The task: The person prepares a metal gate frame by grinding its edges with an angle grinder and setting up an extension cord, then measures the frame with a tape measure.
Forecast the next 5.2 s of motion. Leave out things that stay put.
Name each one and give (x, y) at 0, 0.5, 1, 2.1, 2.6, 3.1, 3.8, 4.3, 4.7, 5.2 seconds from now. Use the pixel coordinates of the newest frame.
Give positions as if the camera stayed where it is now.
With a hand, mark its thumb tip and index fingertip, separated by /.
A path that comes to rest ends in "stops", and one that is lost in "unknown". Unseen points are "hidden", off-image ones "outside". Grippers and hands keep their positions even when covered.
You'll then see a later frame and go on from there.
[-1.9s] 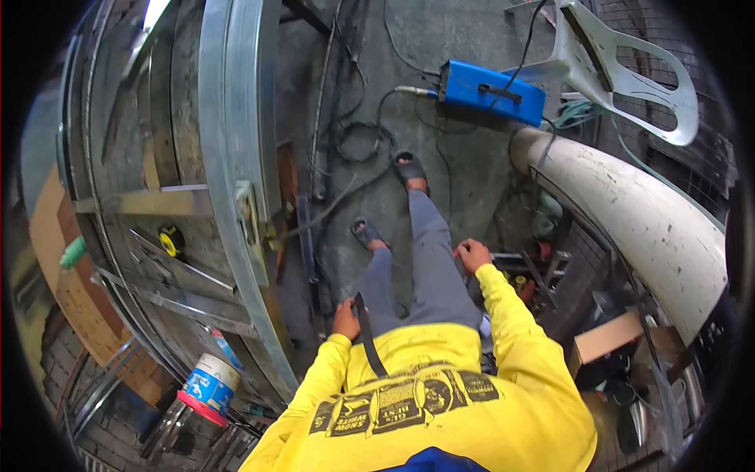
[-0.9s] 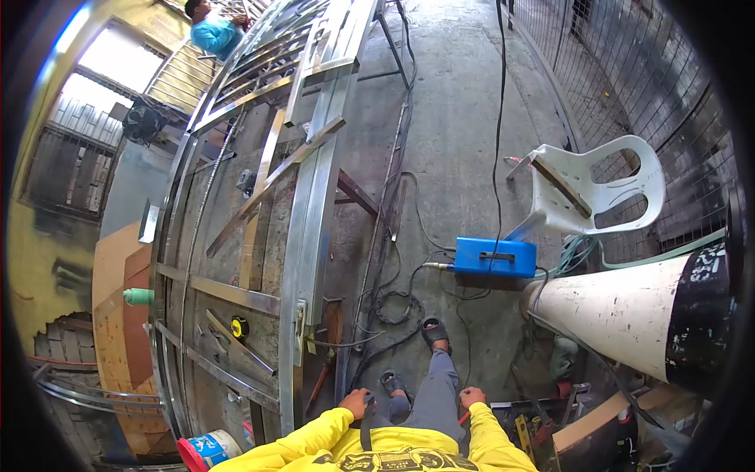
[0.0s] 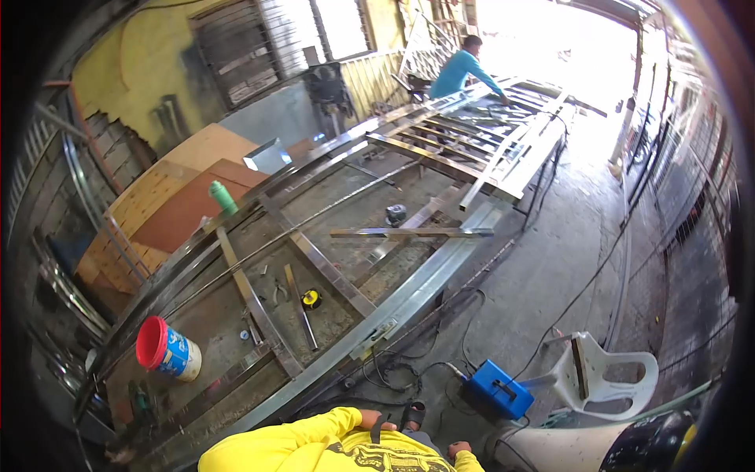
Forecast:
left hand: (394, 428)/(382, 431) (379, 422)/(373, 414) (404, 409)/(395, 401) (381, 430)/(384, 423) (368, 425)/(377, 425) (385, 432)/(388, 428) (360, 431)/(360, 424) stops
right hand: (449, 446)/(449, 447) (448, 416)/(452, 415) (465, 437)/(466, 437) outside outside outside (428, 460)/(429, 461) (424, 469)/(426, 471) stops

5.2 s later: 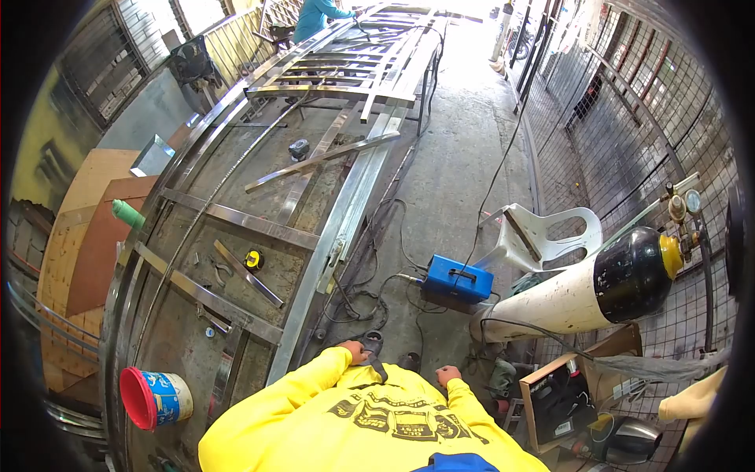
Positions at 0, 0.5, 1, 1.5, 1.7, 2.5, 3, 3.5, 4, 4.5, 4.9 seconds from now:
left hand: (366, 358)/(361, 352) (368, 357)/(361, 353) (365, 358)/(359, 353) (364, 359)/(357, 358) (353, 378)/(347, 375) (340, 422)/(336, 425) (326, 444)/(325, 447) (324, 456)/(324, 459) (315, 463)/(319, 467) (326, 470)/(328, 471) (315, 466)/(319, 471)
right hand: (437, 370)/(439, 372) (436, 372)/(438, 374) (435, 374)/(437, 375) (432, 366)/(436, 366) (427, 347)/(431, 345) (366, 246)/(365, 232) (246, 176)/(268, 139) (212, 182)/(218, 173) (256, 274)/(245, 264) (337, 348)/(344, 343) (343, 408)/(348, 400)

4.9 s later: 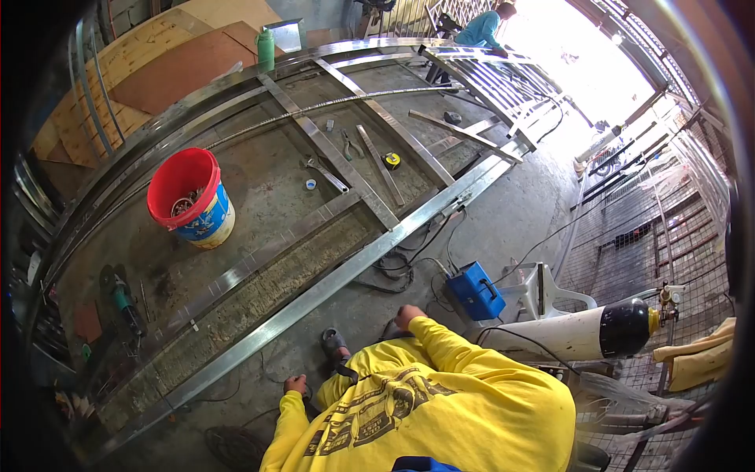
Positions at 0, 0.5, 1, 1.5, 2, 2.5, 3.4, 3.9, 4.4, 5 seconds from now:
left hand: (304, 375)/(304, 382) (307, 384)/(306, 390) (311, 379)/(306, 384) (308, 387)/(304, 390) (313, 385)/(309, 389) (312, 378)/(309, 384) (325, 385)/(321, 389) (370, 332)/(358, 325) (480, 257)/(477, 254) (505, 248)/(501, 247)
right hand: (399, 318)/(402, 315) (389, 320)/(392, 317) (386, 320)/(389, 318) (388, 323)/(388, 320) (384, 318)/(384, 316) (385, 320)/(386, 319) (388, 315)/(388, 314) (449, 318)/(449, 317) (496, 300)/(494, 303) (495, 319)/(490, 324)

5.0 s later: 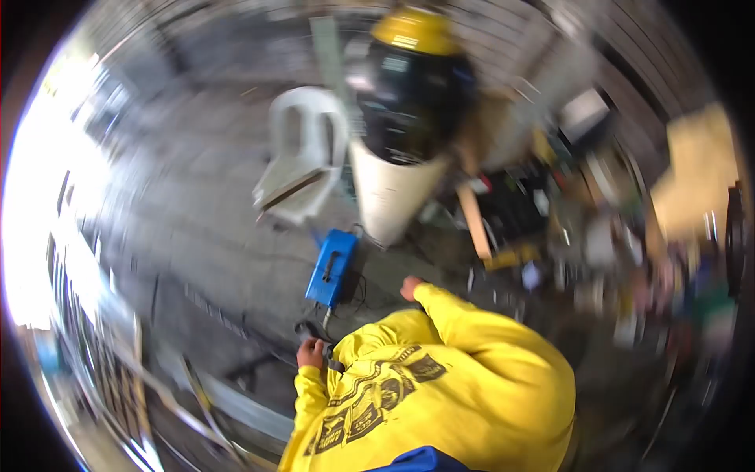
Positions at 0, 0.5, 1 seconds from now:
left hand: (320, 340)/(318, 340) (328, 338)/(320, 337) (522, 336)/(519, 332)
right hand: (401, 289)/(406, 288) (415, 318)/(415, 317) (514, 369)/(509, 370)

